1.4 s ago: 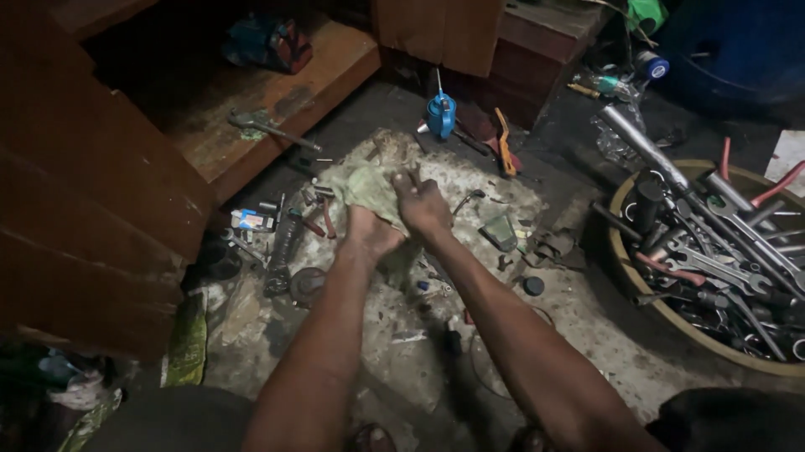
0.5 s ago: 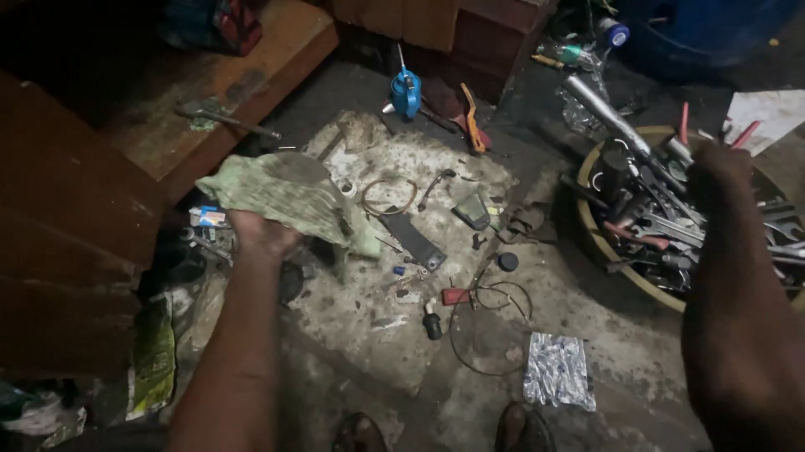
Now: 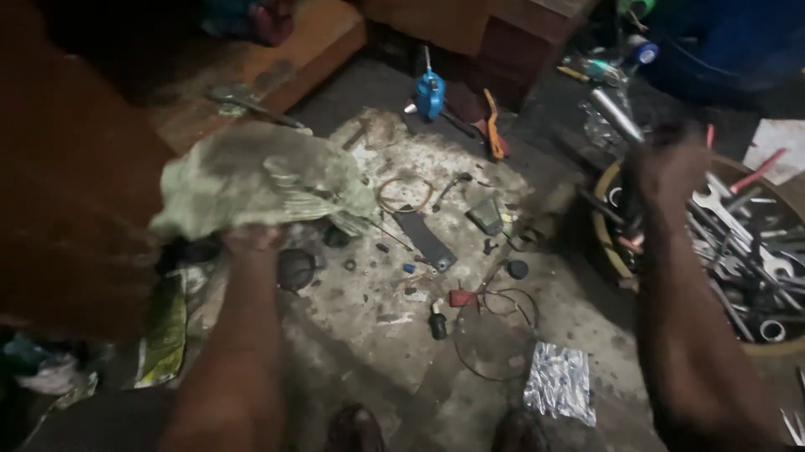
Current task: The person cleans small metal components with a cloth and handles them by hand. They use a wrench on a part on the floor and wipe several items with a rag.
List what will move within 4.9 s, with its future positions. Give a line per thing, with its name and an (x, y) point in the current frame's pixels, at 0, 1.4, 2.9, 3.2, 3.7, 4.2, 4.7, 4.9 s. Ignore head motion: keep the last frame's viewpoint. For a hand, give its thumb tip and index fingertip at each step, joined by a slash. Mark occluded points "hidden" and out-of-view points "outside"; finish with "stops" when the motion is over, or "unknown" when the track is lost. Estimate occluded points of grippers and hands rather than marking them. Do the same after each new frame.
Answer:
pale green rag: (258, 182) (273, 212) (344, 212) (342, 205) (348, 198) (333, 222) (334, 188) (331, 186)
green-handled knife: hidden (343, 177) (335, 153) (351, 145) (380, 164) (441, 151) hidden hidden
left hand: (234, 182)/(261, 161) (255, 185)/(277, 182) (346, 209)/(348, 199) (341, 213)/(345, 204) (369, 192)/(370, 186) (352, 205)/(351, 197) (357, 187)/(352, 182) (350, 179)/(343, 175)
right hand: (644, 149)/(659, 134) (373, 210)/(369, 212) (380, 201)/(382, 188) (389, 205)/(402, 205) (383, 174)/(379, 182) (445, 145)/(439, 154) (358, 209)/(360, 199) (356, 209)/(360, 205)

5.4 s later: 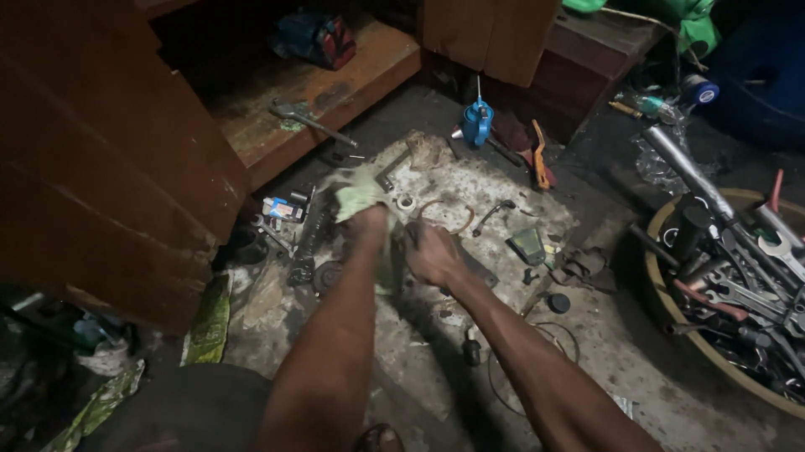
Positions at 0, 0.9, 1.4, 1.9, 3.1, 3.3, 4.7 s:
pale green rag: (365, 198) (368, 196) (364, 188) (347, 213) (295, 214) (286, 216) (282, 217)
green-handled knife: hidden (392, 211) (395, 223) (439, 202) (694, 235) stops
red-handled ratchet: (346, 215) (346, 215) (346, 215) (346, 215) (346, 215) (346, 215) (320, 192)
left hand: (390, 201)/(387, 194) (356, 165)/(374, 162) (352, 164)/(377, 158) (311, 176)/(334, 162) (252, 186)/(277, 166) (249, 193)/(275, 175) (234, 205)/(258, 186)
right hand: (402, 239)/(407, 240) (410, 231)/(412, 244) (405, 231)/(405, 244) (455, 222)/(449, 229) (482, 217)/(474, 205) (414, 223)/(406, 214) (332, 186)/(348, 168)

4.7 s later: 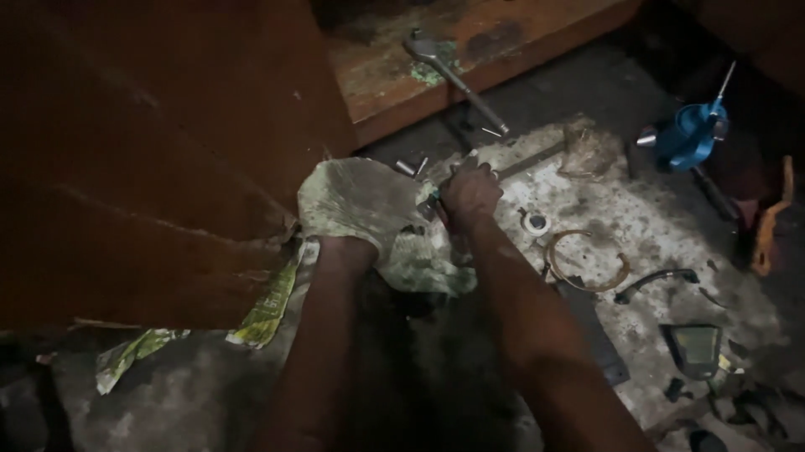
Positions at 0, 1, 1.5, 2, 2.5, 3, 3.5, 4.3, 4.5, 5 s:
pale green rag: (377, 216) (364, 209) (360, 217) (379, 204) (466, 212) (522, 304) (564, 298) (572, 305) (570, 289) (572, 296)
red-handled ratchet: (439, 207) (429, 202) (433, 196) (477, 252) (528, 325) (582, 375) hidden hidden hidden hidden
chrome socket: hidden hidden hidden hidden hidden (639, 322) (592, 281) (653, 315) (640, 287) (632, 321)
left hand: (325, 186)/(359, 167) (319, 184)/(355, 166) (316, 185)/(348, 171) (361, 174)/(393, 165) (431, 177)/(468, 176) (523, 241)/(564, 254) (578, 263)/(594, 268) (577, 246)/(592, 261) (566, 254)/(583, 260) (569, 233)/(586, 237)
right hand: (446, 183)/(472, 162) (417, 206)/(447, 186) (433, 213)/(451, 200) (479, 266)/(492, 253) (542, 311)/(543, 306) (673, 315)/(643, 284) (650, 344)/(635, 345) (630, 320)/(641, 299) (655, 312)/(640, 297) (640, 328)/(638, 307)

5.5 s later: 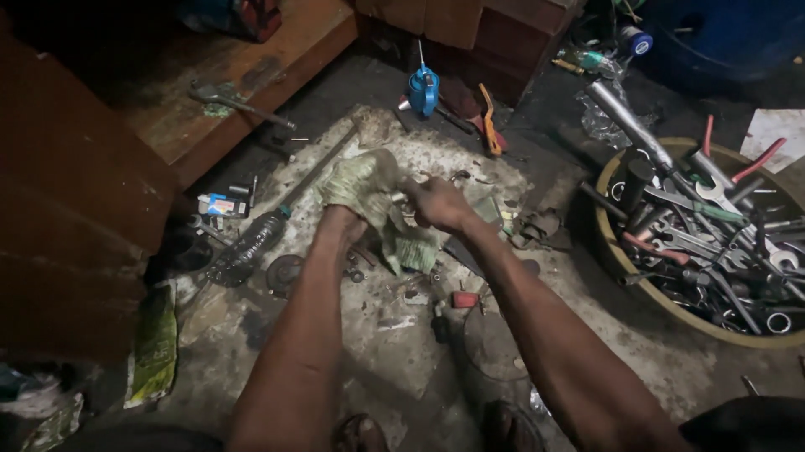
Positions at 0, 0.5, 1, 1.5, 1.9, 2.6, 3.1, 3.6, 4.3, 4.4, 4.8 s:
pale green rag: (375, 198) (363, 195) (374, 197) (378, 201) (386, 200) (372, 192) (375, 206) (366, 207) (365, 186) stops
chrome socket: (400, 196) (407, 195) (418, 178) (415, 179) (420, 190) (422, 177) (414, 184) (412, 178) (409, 179) (410, 172) (398, 180)
left hand: (365, 170)/(377, 164) (329, 159)/(354, 153) (354, 179)/(367, 178) (356, 163)/(376, 156) (403, 178)/(392, 159) (368, 160)/(370, 155) (363, 184)/(375, 183) (356, 166)/(367, 163) (344, 150)/(358, 142) (345, 145)/(359, 137) (353, 158)/(364, 155)
right hand: (404, 183)/(415, 210) (410, 202)/(402, 189) (428, 181)/(413, 176) (416, 167)/(421, 200) (423, 170)/(424, 205) (430, 167)/(429, 185) (404, 196)/(406, 179) (408, 178)/(413, 177) (405, 189)/(404, 165) (410, 187)/(407, 163) (403, 184)/(407, 176)

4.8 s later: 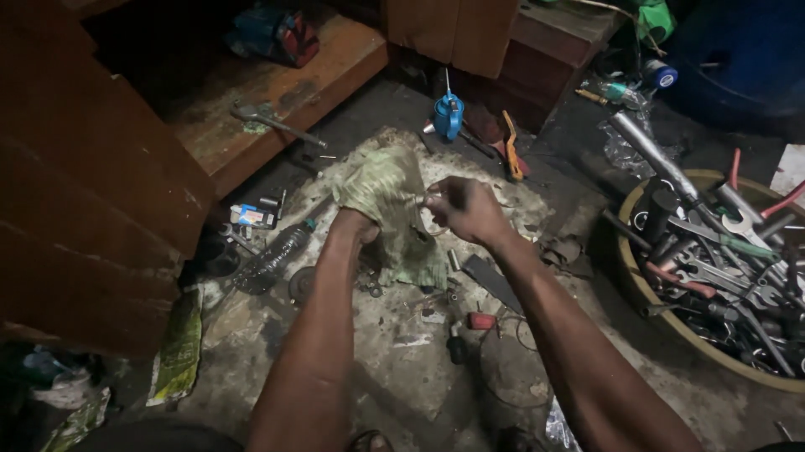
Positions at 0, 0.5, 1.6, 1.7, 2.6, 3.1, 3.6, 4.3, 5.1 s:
pale green rag: (390, 203) (396, 206) (382, 211) (375, 209) (339, 179) (333, 212) (351, 238) (387, 202) (404, 197)
red-handled ratchet: hidden hidden hidden hidden (429, 264) (418, 261) (419, 220) (395, 184) (400, 201)
chrome socket: (425, 200) (432, 208) (449, 178) (511, 155) hidden hidden hidden hidden hidden
left hand: (382, 176)/(392, 173) (392, 187)/(399, 185) (347, 168)/(372, 161) (338, 172)/(365, 162) (298, 154)/(326, 142) (293, 184)/(321, 172) (360, 221)/(352, 209) (380, 175)/(407, 194) (385, 178)/(394, 175)
right hand: (430, 203)/(434, 196) (433, 188)/(450, 225) (456, 187)/(452, 171) (518, 168)/(514, 152) (522, 212)/(516, 214) (421, 281)/(438, 274) (422, 228)/(419, 237) (422, 196)/(438, 187) (401, 191)/(406, 171)

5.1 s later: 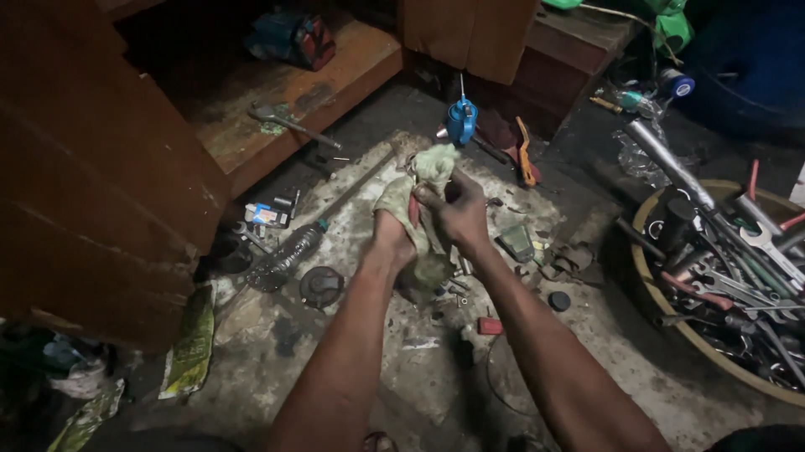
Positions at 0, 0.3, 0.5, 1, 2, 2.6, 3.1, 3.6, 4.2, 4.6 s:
pale green rag: (418, 201) (405, 211) (416, 205) (418, 199) (410, 195) (410, 201) (413, 203) (405, 198) (395, 235) (380, 213)
red-handled ratchet: (414, 205) (422, 209) (428, 212) (421, 208) (410, 214) (407, 208) (406, 204) stops
left hand: (398, 181)/(408, 179) (393, 180)/(417, 185) (402, 191)/(426, 195) (404, 176)/(423, 182) (395, 183)/(414, 187) (398, 181)/(419, 178) (397, 181)/(417, 182) (391, 179)/(412, 173) (394, 193)/(408, 197) (399, 205)/(406, 218)
right hand: (415, 195)/(421, 175) (403, 217)/(409, 211) (422, 187)/(430, 186) (424, 185)/(429, 170) (410, 192)/(414, 186) (409, 202)/(409, 195) (420, 200)/(419, 196) (411, 208)/(412, 199) (410, 198)/(417, 188) (406, 204)/(408, 207)

